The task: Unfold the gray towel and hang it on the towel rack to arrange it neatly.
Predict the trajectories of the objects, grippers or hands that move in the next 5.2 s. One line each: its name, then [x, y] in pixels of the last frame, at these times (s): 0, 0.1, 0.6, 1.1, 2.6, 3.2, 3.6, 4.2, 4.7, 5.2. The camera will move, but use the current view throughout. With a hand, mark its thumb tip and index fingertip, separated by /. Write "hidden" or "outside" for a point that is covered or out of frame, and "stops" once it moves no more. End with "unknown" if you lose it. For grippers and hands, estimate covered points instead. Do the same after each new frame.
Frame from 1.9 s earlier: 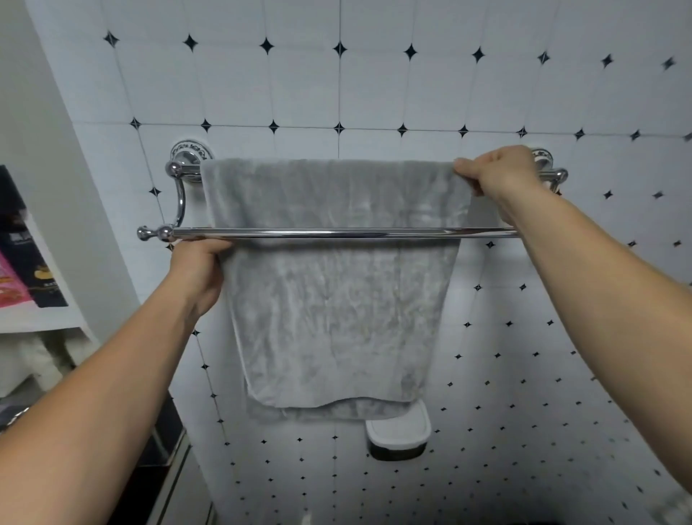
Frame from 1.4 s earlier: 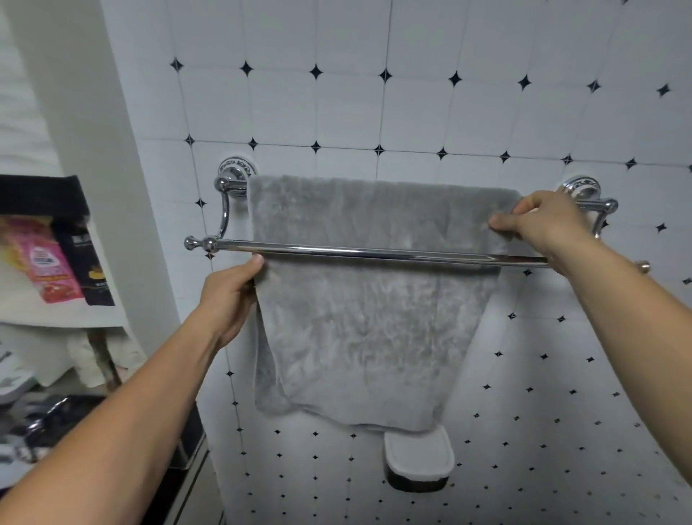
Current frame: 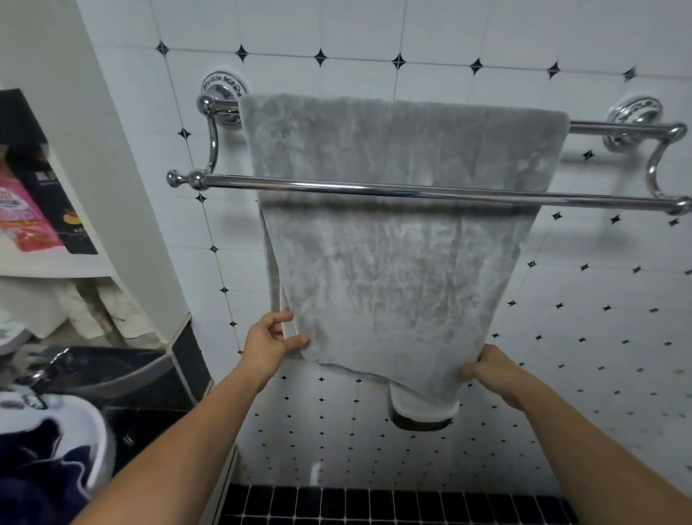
gray towel: [395, 238] [394, 241] [389, 235] [386, 234] [380, 235] [379, 245] [378, 241] [380, 260] [373, 246] [375, 248]
left hand: [308, 338]/[294, 319] [314, 335]/[295, 316] [292, 327]/[287, 337] [287, 338]/[300, 334] [298, 352]/[308, 352] [280, 376]/[283, 368] [267, 371]/[274, 361] [262, 366]/[268, 361] [301, 333]/[300, 326] [258, 176]/[260, 177]
right hand: [453, 380]/[448, 357] [439, 375]/[446, 360] [445, 358]/[453, 348] [421, 413]/[431, 387] [423, 420]/[424, 399] [476, 404]/[475, 400] [467, 418]/[457, 404] [452, 416]/[465, 422] [458, 285]/[467, 271] [499, 244]/[496, 253]

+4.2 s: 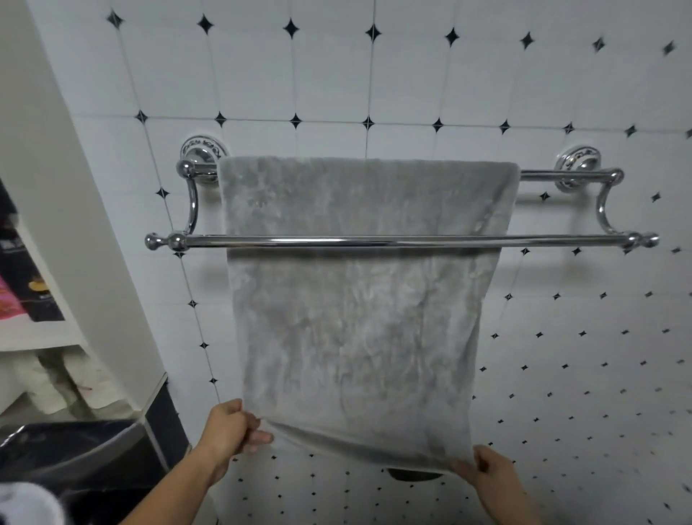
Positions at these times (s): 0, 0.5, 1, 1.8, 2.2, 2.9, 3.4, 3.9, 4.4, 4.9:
gray towel: [363, 303] [356, 291] [355, 297] [358, 298] [354, 299] [374, 290] [375, 291] [382, 291] [375, 292] [372, 291]
left hand: [247, 428]/[253, 421] [287, 388]/[286, 380] [239, 232]/[241, 234] [266, 182]/[271, 159] [254, 166]/[265, 168] [241, 179]/[249, 154] [261, 163]/[264, 158] [257, 161]/[253, 159] [258, 168]/[267, 161] [279, 329]/[256, 318]
right hand: [451, 464]/[464, 469] [442, 325]/[450, 311] [477, 283]/[474, 293] [515, 191]/[512, 211] [494, 177]/[500, 188] [510, 201]/[521, 207] [505, 177]/[512, 188] [507, 160]/[531, 168] [476, 183]/[476, 169] [461, 339]/[470, 323]

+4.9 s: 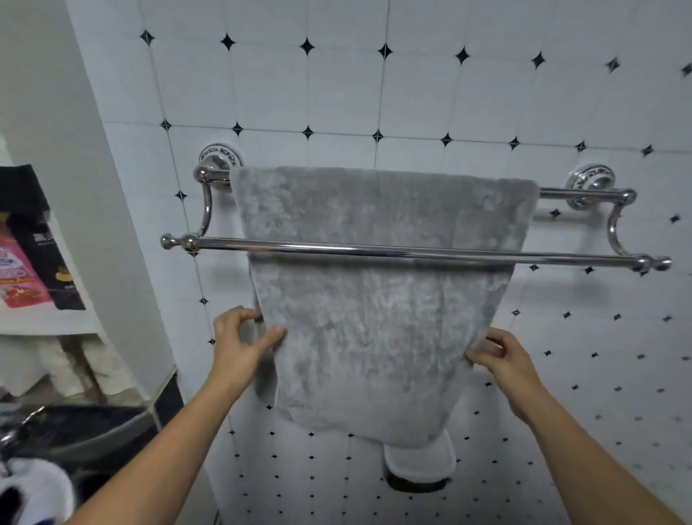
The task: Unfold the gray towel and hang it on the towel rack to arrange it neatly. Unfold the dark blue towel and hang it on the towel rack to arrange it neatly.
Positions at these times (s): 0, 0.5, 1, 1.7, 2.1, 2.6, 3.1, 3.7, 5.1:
gray towel: [376, 298] [378, 285] [382, 283] [376, 285] [377, 282] [383, 288] [358, 330] stops
dark blue towel with white trim: [9, 507] [9, 507] [9, 507] [9, 507] [9, 507] [9, 507] [9, 507] outside outside
left hand: [283, 330]/[262, 317] [306, 372]/[305, 385] [328, 387]/[324, 377] [275, 381]/[276, 387] [274, 381]/[262, 373] [236, 428]/[231, 410] outside outside [443, 360]/[443, 368]
right hand: [464, 351]/[474, 336] [438, 387]/[450, 382] [440, 408]/[449, 401] [442, 401]/[458, 406] [438, 414]/[441, 410] [416, 467]/[430, 462] outside outside [423, 417]/[424, 361]

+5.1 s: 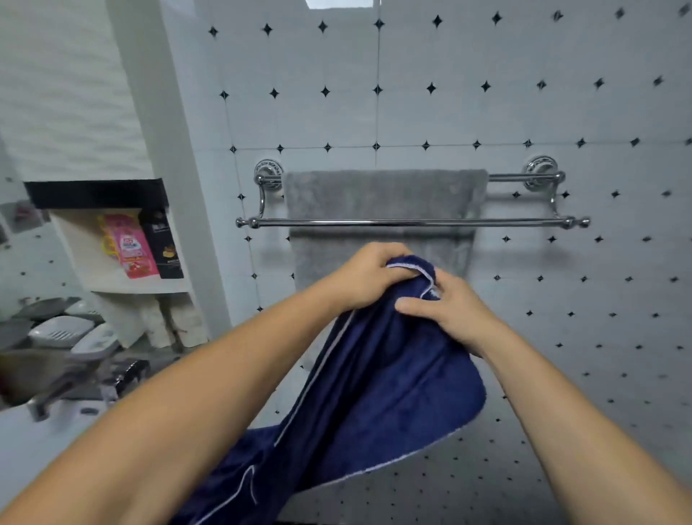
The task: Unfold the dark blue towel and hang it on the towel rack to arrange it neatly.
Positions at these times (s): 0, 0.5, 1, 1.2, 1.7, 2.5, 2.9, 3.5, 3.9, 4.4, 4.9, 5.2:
dark blue towel with white trim: [362, 395] [395, 397] [351, 425] [389, 404] [407, 418] [361, 408] [330, 417] [307, 388] [306, 375] [323, 378] [324, 386] [329, 388]
left hand: [408, 271]/[409, 276] [353, 385]/[370, 355] [378, 321]/[389, 322] [368, 328]/[372, 312] [318, 270]/[321, 268] [356, 285]/[370, 293] [356, 314]/[358, 287] [305, 256]/[305, 249] [263, 269]/[260, 266] [259, 268]/[243, 279] [259, 267]/[248, 283] [264, 268]/[259, 281]
right hand: [398, 304]/[400, 276] [489, 285]/[485, 292] [368, 348]/[370, 295] [408, 303]/[411, 306] [466, 306]/[465, 302] [394, 281]/[405, 276] [367, 279]/[378, 275] [335, 416]/[337, 391] [443, 375]/[464, 371] [460, 303]/[475, 317] [453, 272]/[483, 298] [468, 283]/[470, 294]

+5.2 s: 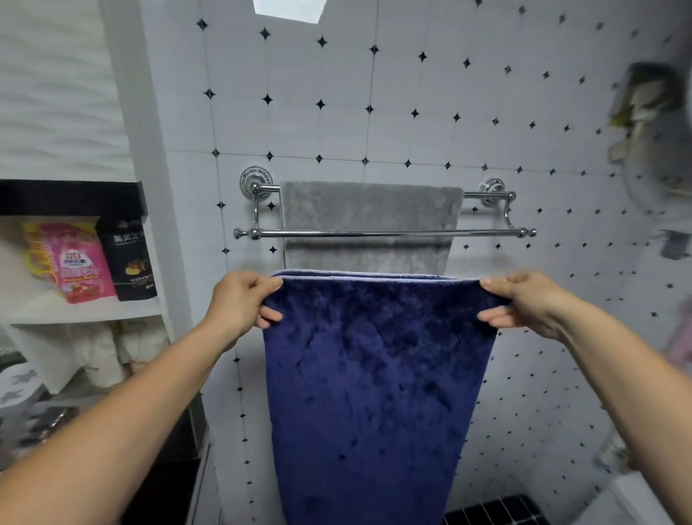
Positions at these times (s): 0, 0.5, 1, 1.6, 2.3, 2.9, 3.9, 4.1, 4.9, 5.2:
dark blue towel with white trim: [373, 395] [391, 355] [393, 311] [397, 304] [395, 308] [404, 307] [395, 308] [397, 308] [393, 315] [397, 307]
left hand: [278, 281]/[272, 295] [311, 259]/[305, 268] [313, 245]/[308, 238] [325, 224]/[316, 222] [324, 221]/[308, 249] [323, 235]/[321, 249] [323, 305]/[309, 297] [320, 268]/[315, 271] [314, 310]/[293, 301] [328, 230]/[304, 228]
right hand: [478, 285]/[478, 294] [483, 272]/[489, 271] [457, 242]/[457, 234] [460, 223]/[470, 223] [466, 220]/[461, 241] [467, 242]/[464, 262] [465, 280]/[456, 287] [458, 260]/[456, 260] [457, 287]/[448, 288] [461, 244]/[449, 241]

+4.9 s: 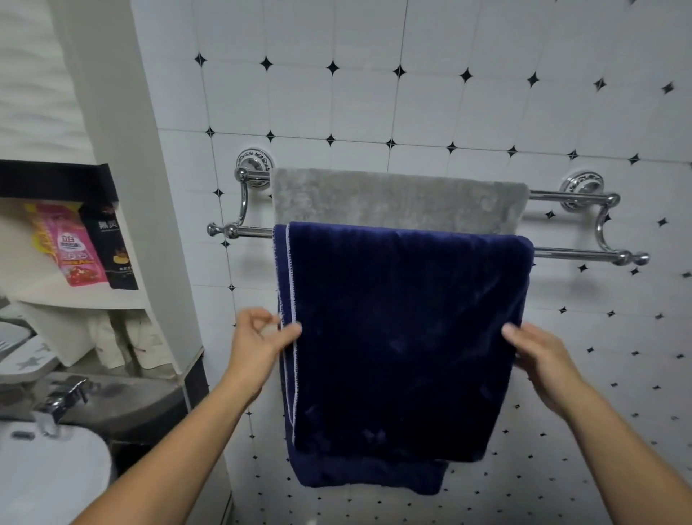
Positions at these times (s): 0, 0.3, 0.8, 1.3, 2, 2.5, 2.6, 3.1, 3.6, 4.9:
dark blue towel with white trim: [398, 352] [400, 347] [404, 361] [394, 349] [379, 354] [371, 349] [367, 346] [383, 363] [389, 344] [389, 345]
left hand: [298, 331]/[274, 317] [313, 235]/[285, 230] [284, 243]/[283, 258] [294, 249]/[284, 249] [270, 231]/[268, 235] [283, 221]/[277, 229] [270, 217]/[264, 226] [272, 226]/[267, 233] [265, 226]/[265, 226] [288, 245]/[269, 252]
right hand: [499, 328]/[488, 324] [513, 267]/[497, 259] [517, 291]/[501, 286] [516, 268]/[508, 261] [554, 264]/[536, 276] [479, 262]/[496, 265] [496, 258]/[511, 256] [507, 249]/[509, 250] [520, 251]/[519, 245] [502, 232]/[527, 239]

